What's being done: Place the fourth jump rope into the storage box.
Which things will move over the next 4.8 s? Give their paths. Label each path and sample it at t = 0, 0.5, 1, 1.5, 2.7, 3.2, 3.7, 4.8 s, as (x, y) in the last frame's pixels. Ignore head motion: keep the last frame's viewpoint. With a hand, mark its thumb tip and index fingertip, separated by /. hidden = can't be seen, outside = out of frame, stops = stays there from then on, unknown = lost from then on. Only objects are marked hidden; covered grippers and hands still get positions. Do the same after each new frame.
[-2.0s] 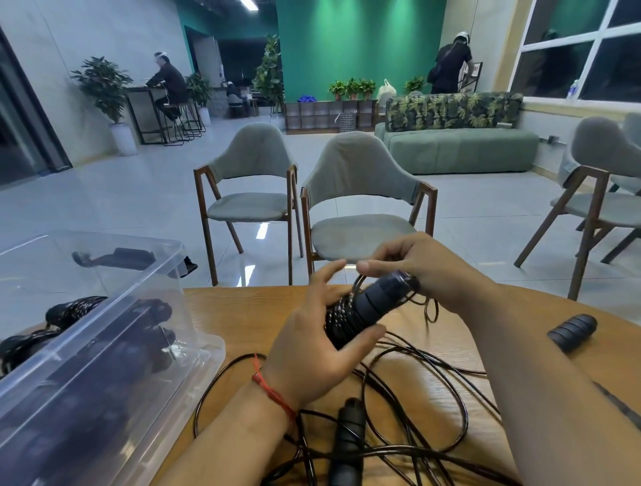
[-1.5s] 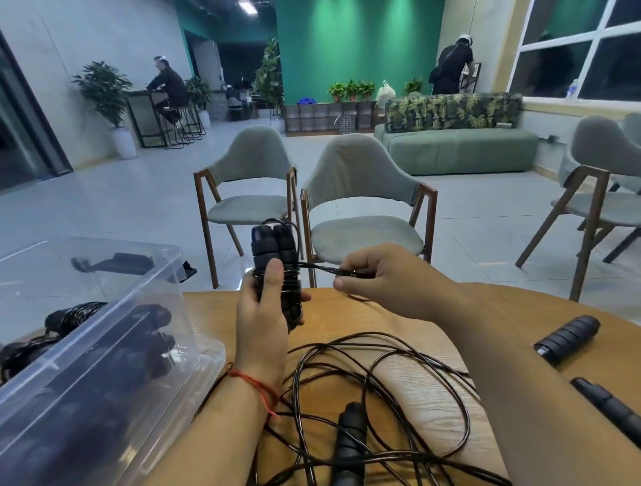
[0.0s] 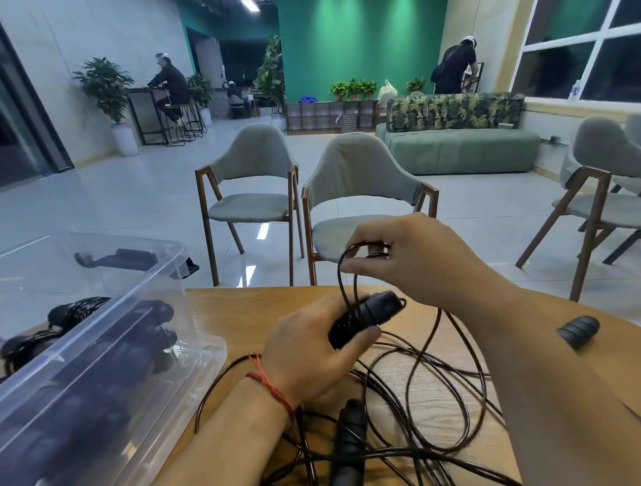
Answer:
black jump rope: (359, 319) (345, 298) (309, 282) (273, 276) (375, 319) (316, 281) (272, 277) (298, 260)
left hand: (378, 330)/(368, 294) (352, 310)/(318, 248) (293, 275)/(307, 251) (253, 258)/(280, 263) (365, 323)/(374, 308) (287, 273)/(317, 271) (247, 271)/(281, 273) (310, 274)/(282, 250)
right hand: (343, 261)/(350, 253) (357, 282)/(354, 289) (358, 259)/(357, 286) (353, 261)/(361, 276) (344, 291)/(348, 285) (334, 278)/(323, 280) (323, 278)/(318, 293) (302, 292)/(306, 256)

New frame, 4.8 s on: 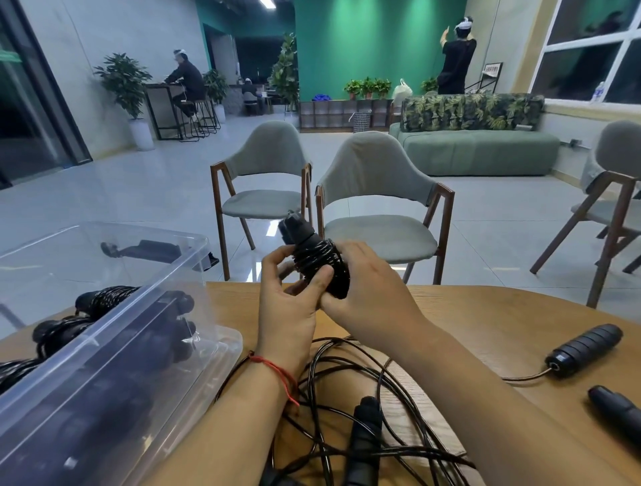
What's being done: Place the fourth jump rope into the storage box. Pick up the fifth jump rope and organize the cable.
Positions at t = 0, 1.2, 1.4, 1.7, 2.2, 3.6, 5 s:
black jump rope: (317, 257) (249, 121) (74, 54) outside outside outside outside
black jump rope: hidden (270, 475) (270, 475) (270, 475) (270, 475) (270, 475) outside
left hand: (328, 272)/(301, 247) (247, 135)/(269, 140) (102, 90)/(173, 102) outside outside outside outside/(325, 481)
right hand: (320, 288)/(325, 253) (284, 140)/(290, 162) (170, 102)/(209, 126) outside outside outside outside/(486, 465)

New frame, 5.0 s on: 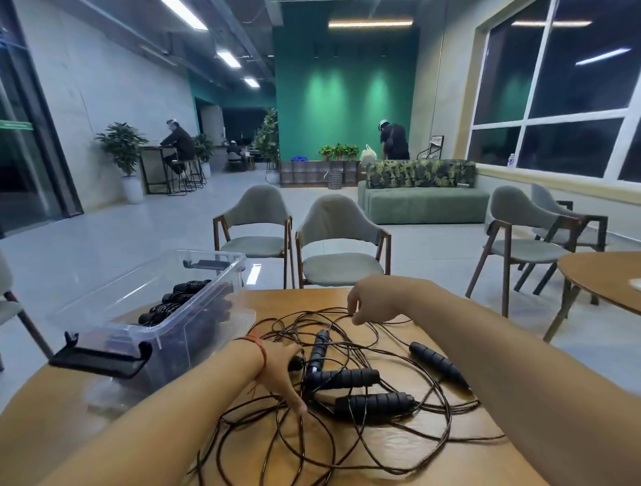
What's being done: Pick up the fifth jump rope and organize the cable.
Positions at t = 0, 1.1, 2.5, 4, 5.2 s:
black jump rope: (330, 375) (324, 365) (320, 365) (317, 364) (338, 373)
left hand: (306, 408)/(302, 346) (331, 208)/(335, 221) (267, 136)/(280, 158) (294, 167)/(306, 178) unknown
right hand: (352, 319)/(351, 313) (349, 141)/(333, 169) (319, 222)/(344, 222) (319, 245)/(311, 243) (354, 188)/(341, 203)

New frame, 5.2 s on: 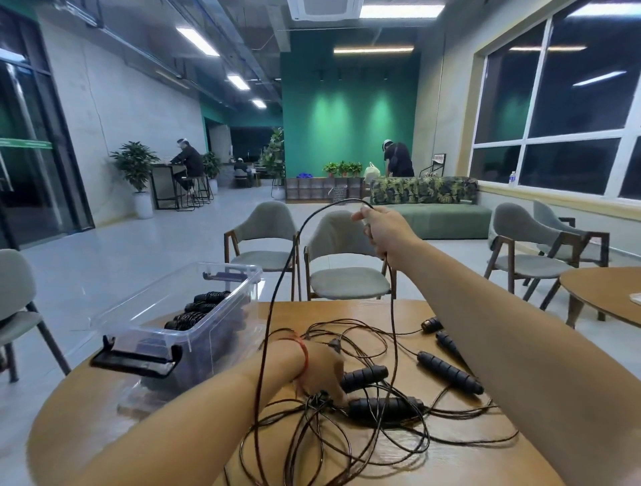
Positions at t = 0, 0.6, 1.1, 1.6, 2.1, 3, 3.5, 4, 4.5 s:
black jump rope: (351, 379) (327, 371) (308, 365) (299, 374) (313, 361) (367, 285) (370, 309) (348, 303) (327, 301)
right hand: (366, 207)/(354, 220) (393, 239)/(381, 238) (347, 193)/(351, 206) (373, 134)/(369, 151) (321, 257)/(311, 274) (376, 182)/(374, 196) (373, 229)/(372, 238) (355, 239)/(353, 245) (347, 264)/(345, 267)

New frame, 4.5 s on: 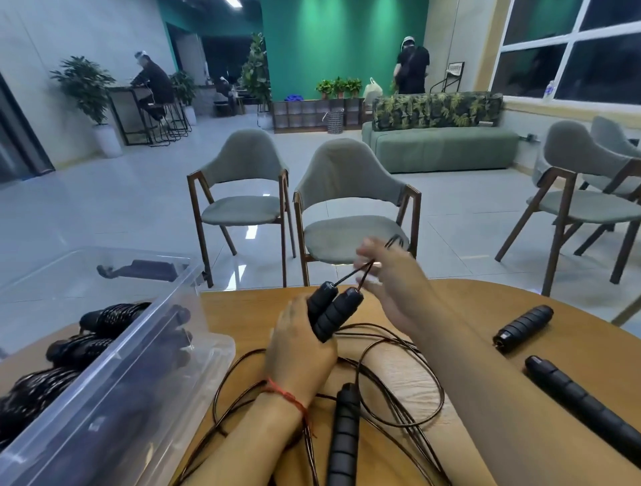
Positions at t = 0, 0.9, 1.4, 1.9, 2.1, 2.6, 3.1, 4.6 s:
black jump rope: (330, 311) (341, 322) (345, 306) (350, 300) (350, 302) (346, 310) (347, 311) (325, 315)
left hand: (333, 334)/(320, 305) (334, 345)/(333, 297) (300, 301)/(319, 313) (324, 312)/(335, 324) (310, 300)/(305, 299) (315, 312)/(329, 302) (321, 315)/(328, 296) (318, 344)/(311, 313)
right hand: (366, 241)/(360, 243) (345, 296)/(339, 304) (376, 279)/(367, 286) (381, 275)/(375, 282) (380, 278)/(374, 283) (363, 281)/(359, 285) (364, 282)/(358, 288) (358, 278)/(366, 299)

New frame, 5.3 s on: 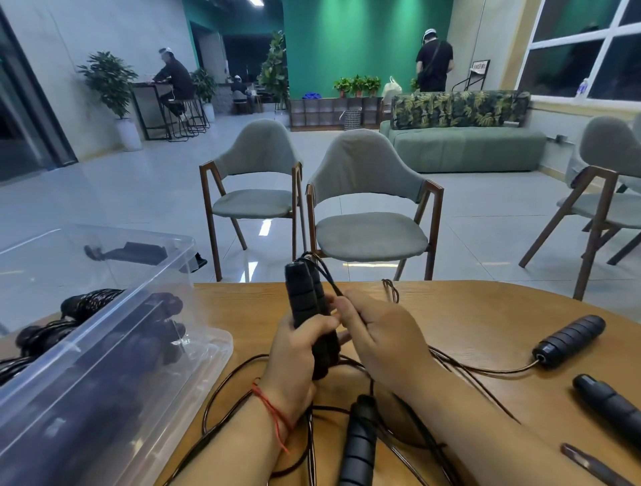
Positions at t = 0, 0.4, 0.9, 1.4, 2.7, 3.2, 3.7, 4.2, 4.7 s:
black jump rope: (312, 316) (283, 300) (249, 292) (323, 301) (326, 309) (297, 305) (276, 307) (315, 303) (368, 354)
left hand: (337, 320)/(344, 303) (304, 288)/(307, 278) (267, 268)/(263, 279) (353, 303)/(324, 284) (309, 303)/(332, 297) (283, 305)/(305, 293) (250, 293)/(268, 294) (293, 294)/(300, 284) (348, 320)/(367, 331)
right hand: (340, 301)/(332, 318) (337, 320)/(348, 349) (347, 322)/(372, 331) (364, 280)/(382, 286) (334, 296)/(325, 304) (327, 329)/(334, 339) (340, 328)/(371, 346) (328, 334)/(363, 352) (349, 307)/(365, 303)

